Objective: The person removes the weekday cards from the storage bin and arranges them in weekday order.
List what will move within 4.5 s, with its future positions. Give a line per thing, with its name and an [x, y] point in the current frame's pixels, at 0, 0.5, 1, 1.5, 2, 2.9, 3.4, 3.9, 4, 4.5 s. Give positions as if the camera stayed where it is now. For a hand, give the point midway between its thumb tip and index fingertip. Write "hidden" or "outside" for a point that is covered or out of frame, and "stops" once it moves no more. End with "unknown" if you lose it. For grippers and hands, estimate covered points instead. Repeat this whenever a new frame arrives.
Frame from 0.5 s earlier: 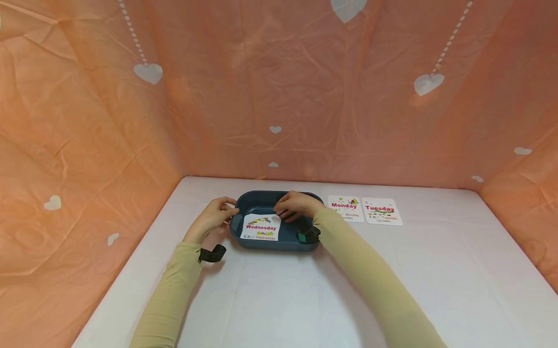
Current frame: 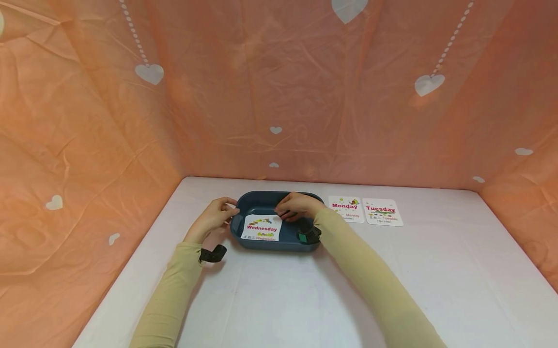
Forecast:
Wednesday card: [262, 228] [262, 227] [262, 226] [262, 223] [264, 220] [272, 214] [280, 206] [301, 197] [307, 196] [335, 195]
right hand: [271, 210] [271, 214] [272, 214] [273, 208] [275, 205] [281, 198] [291, 190] [312, 181] [318, 180] [347, 181]

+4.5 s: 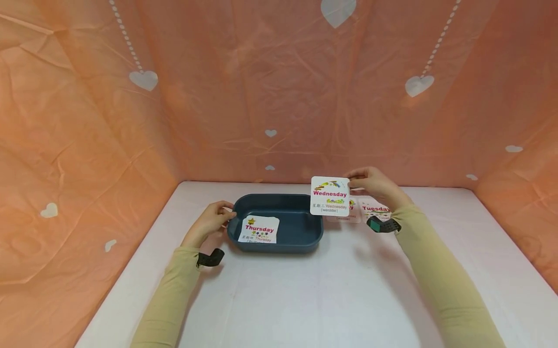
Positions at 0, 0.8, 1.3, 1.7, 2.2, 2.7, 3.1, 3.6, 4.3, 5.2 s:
Wednesday card: [330, 196] [367, 212] [388, 213] [400, 212] [409, 214] [414, 212] stops
right hand: [342, 181] [375, 195] [394, 197] [407, 196] [420, 200] [424, 201] [430, 202] [429, 198] [427, 203] [425, 205]

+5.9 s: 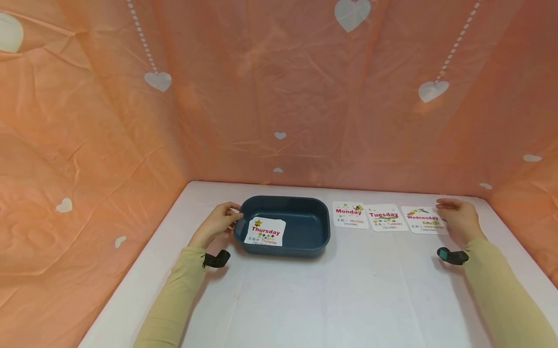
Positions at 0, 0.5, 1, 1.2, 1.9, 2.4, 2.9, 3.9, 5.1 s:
right hand: [434, 205] [412, 192] [381, 182] [368, 180] [316, 184] [291, 194] [283, 195] [277, 212] [277, 217]

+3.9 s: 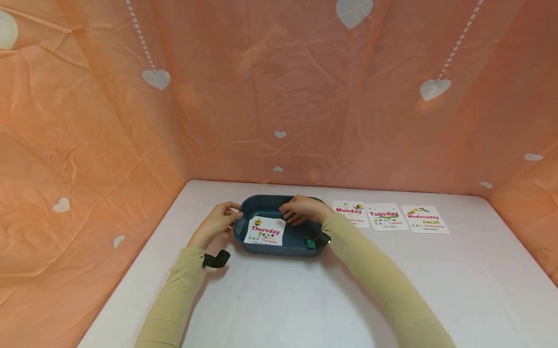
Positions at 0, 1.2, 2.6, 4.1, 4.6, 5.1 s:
Thursday card: [265, 231] [264, 231] [265, 229] [276, 224] [280, 222] [289, 211]
right hand: [277, 212] [277, 216] [275, 218] [288, 210] [293, 209] [302, 196]

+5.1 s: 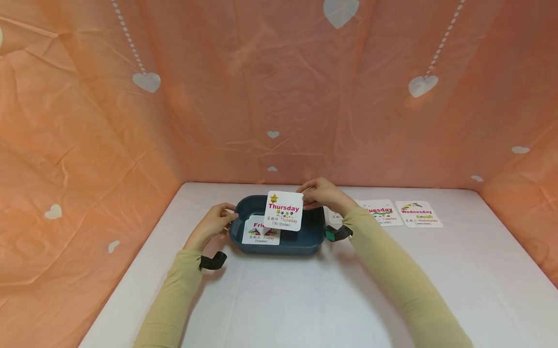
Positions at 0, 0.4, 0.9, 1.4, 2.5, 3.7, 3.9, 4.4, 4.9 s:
Thursday card: [283, 211] [301, 206] [332, 208] [353, 218] [354, 239] stops
right hand: [296, 196] [315, 190] [346, 191] [365, 201] [363, 225] [362, 228] stops

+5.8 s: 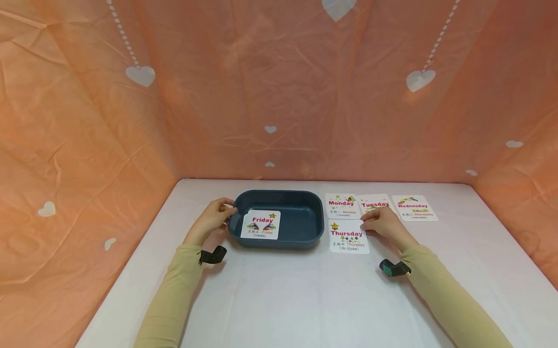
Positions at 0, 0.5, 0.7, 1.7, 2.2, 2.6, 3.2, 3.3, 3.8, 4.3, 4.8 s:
right hand: [358, 225] [358, 225] [358, 224] [317, 188] [291, 186] [281, 193] [277, 201] [277, 201] [274, 204] [270, 207] [270, 210]

